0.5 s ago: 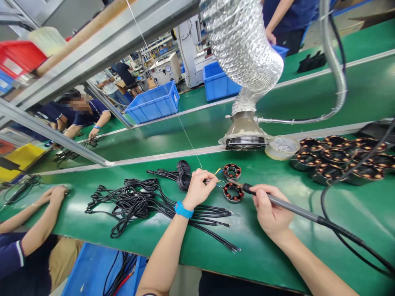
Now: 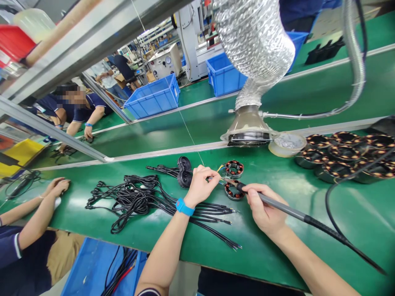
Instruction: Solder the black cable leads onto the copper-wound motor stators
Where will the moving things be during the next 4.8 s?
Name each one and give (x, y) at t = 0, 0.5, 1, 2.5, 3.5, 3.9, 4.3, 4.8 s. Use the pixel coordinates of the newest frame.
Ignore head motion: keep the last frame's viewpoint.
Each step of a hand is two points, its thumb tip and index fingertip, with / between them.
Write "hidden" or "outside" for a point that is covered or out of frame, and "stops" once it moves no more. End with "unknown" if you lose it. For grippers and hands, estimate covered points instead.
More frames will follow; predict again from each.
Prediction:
soldering iron: (268, 201) hidden hidden (236, 192) (237, 189) (266, 213) (260, 218) (260, 218)

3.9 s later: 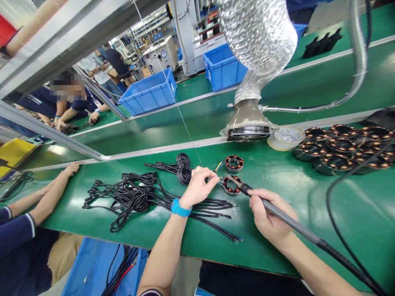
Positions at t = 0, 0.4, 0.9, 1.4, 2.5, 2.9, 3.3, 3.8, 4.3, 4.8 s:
soldering iron: (268, 206) (263, 212) (262, 212) (271, 209) (247, 191) (233, 185) (235, 187) (232, 191) (241, 194) (251, 194)
right hand: (251, 193)/(249, 191) (247, 198)/(243, 199) (247, 198)/(242, 199) (252, 196)/(249, 195) (236, 184)/(233, 174) (225, 182)/(219, 172) (227, 185)/(222, 175) (226, 189)/(220, 179) (230, 193)/(228, 182) (236, 192)/(236, 182)

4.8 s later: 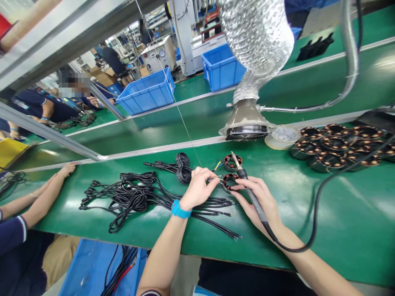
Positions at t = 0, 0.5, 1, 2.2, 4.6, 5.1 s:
soldering iron: (250, 192) (239, 188) (247, 191) (250, 214) outside outside
right hand: (236, 190)/(236, 180) (228, 184)/(225, 177) (233, 188)/(234, 176) (244, 202)/(239, 202) outside outside

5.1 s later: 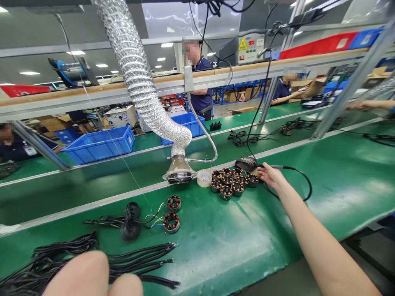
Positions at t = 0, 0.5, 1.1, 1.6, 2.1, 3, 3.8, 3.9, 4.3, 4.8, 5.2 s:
soldering iron: (262, 166) (243, 166) stops
copper-wound motor stator: (172, 222) (172, 222) (173, 220) (178, 218) (177, 217) (179, 215) (178, 216) stops
right hand: (263, 157)/(260, 162) (232, 175)/(230, 172) (172, 226)/(168, 211) (181, 220)/(174, 209) (182, 219)/(174, 209) (182, 215)/(176, 207) (181, 216)/(175, 208) (180, 217)/(175, 209) (180, 218)/(174, 210) stops

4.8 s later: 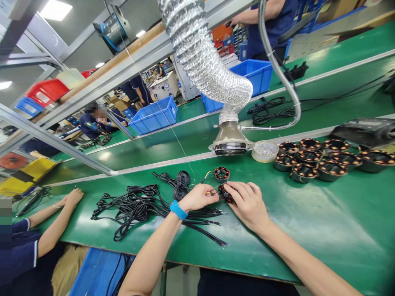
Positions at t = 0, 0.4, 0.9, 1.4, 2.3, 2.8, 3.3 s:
copper-wound motor stator: (226, 193) (227, 193) (228, 192) (226, 194) (221, 192) (227, 192) (206, 176)
copper-wound motor stator: (222, 173) (222, 173) (222, 173) (222, 173) (222, 173) (222, 175) (206, 164)
black cables with round caps: (182, 185) (182, 185) (182, 185) (182, 185) (182, 185) (185, 188) (171, 168)
left hand: (219, 200)/(218, 200) (221, 200)/(215, 200) (218, 190)/(216, 199) (218, 188)/(217, 197) (215, 186)/(216, 195) (164, 183)/(175, 174) (157, 171)/(159, 168)
right hand: (231, 196)/(225, 186) (230, 195)/(227, 185) (229, 196)/(227, 186) (222, 198)/(221, 186) (223, 195)/(218, 180) (227, 183)/(218, 172) (209, 168)/(202, 156)

